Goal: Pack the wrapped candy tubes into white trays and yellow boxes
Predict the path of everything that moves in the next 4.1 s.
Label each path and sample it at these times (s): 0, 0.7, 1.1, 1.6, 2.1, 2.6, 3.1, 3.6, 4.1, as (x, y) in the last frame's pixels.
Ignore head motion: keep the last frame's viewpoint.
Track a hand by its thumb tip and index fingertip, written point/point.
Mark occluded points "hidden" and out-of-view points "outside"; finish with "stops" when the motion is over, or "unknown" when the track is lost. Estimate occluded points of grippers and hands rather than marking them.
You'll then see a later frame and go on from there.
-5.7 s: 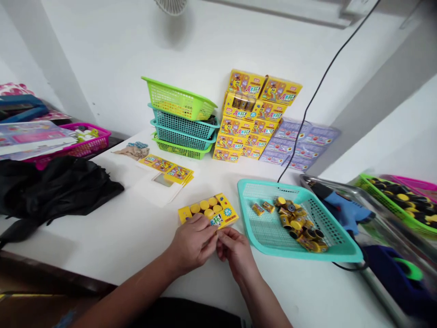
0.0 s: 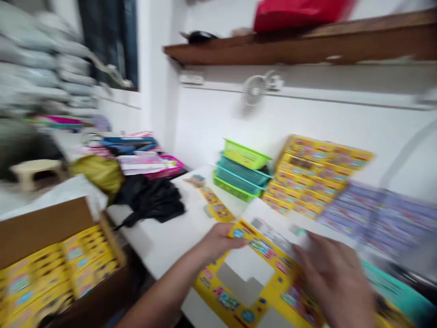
yellow folding box with white interior: (263, 272) (282, 301) (301, 277) outside outside hidden hidden hidden hidden
left hand: (253, 245)/(254, 239) (277, 268)/(277, 265) (265, 297)/(288, 288) (329, 277)/(320, 233) outside outside unknown
right hand: (298, 248)/(305, 236) (320, 279)/(323, 295) (330, 248)/(313, 258) outside unknown

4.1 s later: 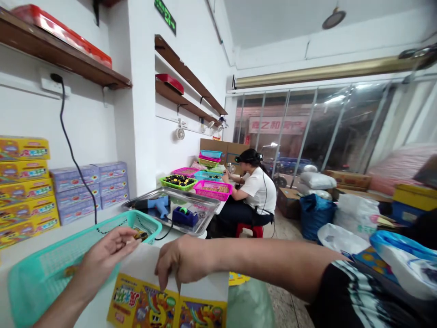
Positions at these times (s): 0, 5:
yellow folding box with white interior: (167, 296) outside
left hand: (141, 243)/(137, 235) outside
right hand: (178, 278)/(163, 290) outside

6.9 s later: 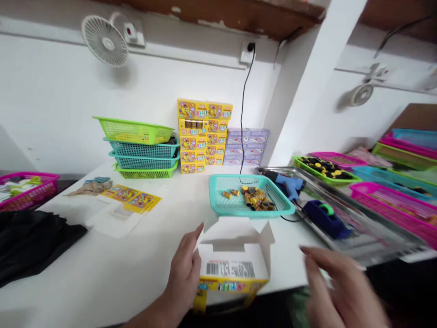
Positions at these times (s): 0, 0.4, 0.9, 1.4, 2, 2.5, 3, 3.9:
yellow folding box with white interior: (232, 262) (236, 263) (241, 262) (228, 271) (226, 273) (221, 283) (221, 290) (181, 215)
left hand: (197, 249)/(203, 226) (206, 262)/(222, 244) (224, 273)/(232, 244) (214, 253)/(208, 229) (210, 254)/(208, 244) (202, 254)/(207, 248) (209, 256)/(209, 251) (166, 200)/(171, 198)
right hand: (295, 259)/(297, 247) (278, 241)/(261, 228) (252, 248)/(250, 233) (245, 262)/(247, 248) (243, 257)/(238, 246) (231, 275)/(231, 255) (233, 280)/(228, 261) (201, 250)/(202, 256)

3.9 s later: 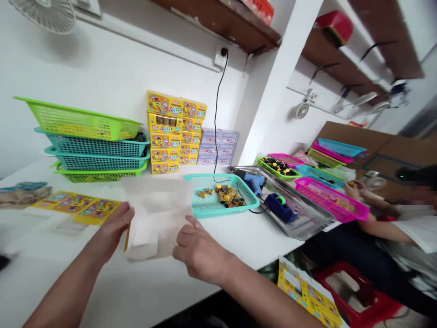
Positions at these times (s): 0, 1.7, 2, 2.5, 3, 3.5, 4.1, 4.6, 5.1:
handful of yellow-capped candy tubes: hidden hidden (184, 215) (143, 241) (147, 242) (145, 240) (144, 245) (153, 245) (152, 246)
left hand: (139, 207)/(144, 204) (145, 211)/(147, 212) (140, 209)/(142, 211) (138, 215)/(145, 215) (142, 215)/(148, 215) (142, 215)/(148, 216) (143, 214)/(147, 216) stops

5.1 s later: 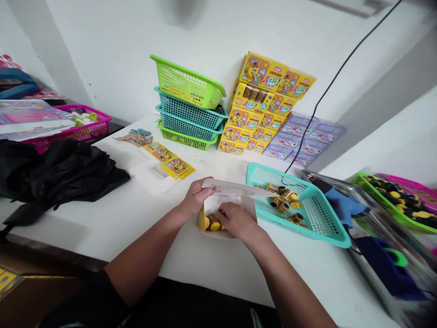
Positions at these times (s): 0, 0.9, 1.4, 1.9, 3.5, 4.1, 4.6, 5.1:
yellow folding box with white interior: (228, 209) (230, 216) (232, 218) (230, 217) (229, 209) (229, 206) (231, 212) (232, 216)
handful of yellow-capped candy tubes: (215, 223) (214, 222) (218, 221) (219, 221) (225, 219) stops
single yellow-capped candy tube: hidden hidden hidden hidden (268, 244) (272, 244) (258, 220) (247, 212)
left hand: (216, 190)/(215, 192) (217, 193)/(222, 197) (221, 199)/(227, 202) (219, 194)/(224, 199) (213, 187)/(217, 191) (215, 191)/(219, 188) (216, 190)/(224, 190) (219, 198)/(229, 195)
right hand: (221, 213)/(222, 216) (217, 221)/(211, 220) (236, 217)/(227, 208) (235, 215)/(231, 211) (272, 247)/(280, 243) (267, 248)/(267, 239) (255, 222)/(256, 211) (243, 214)/(245, 203)

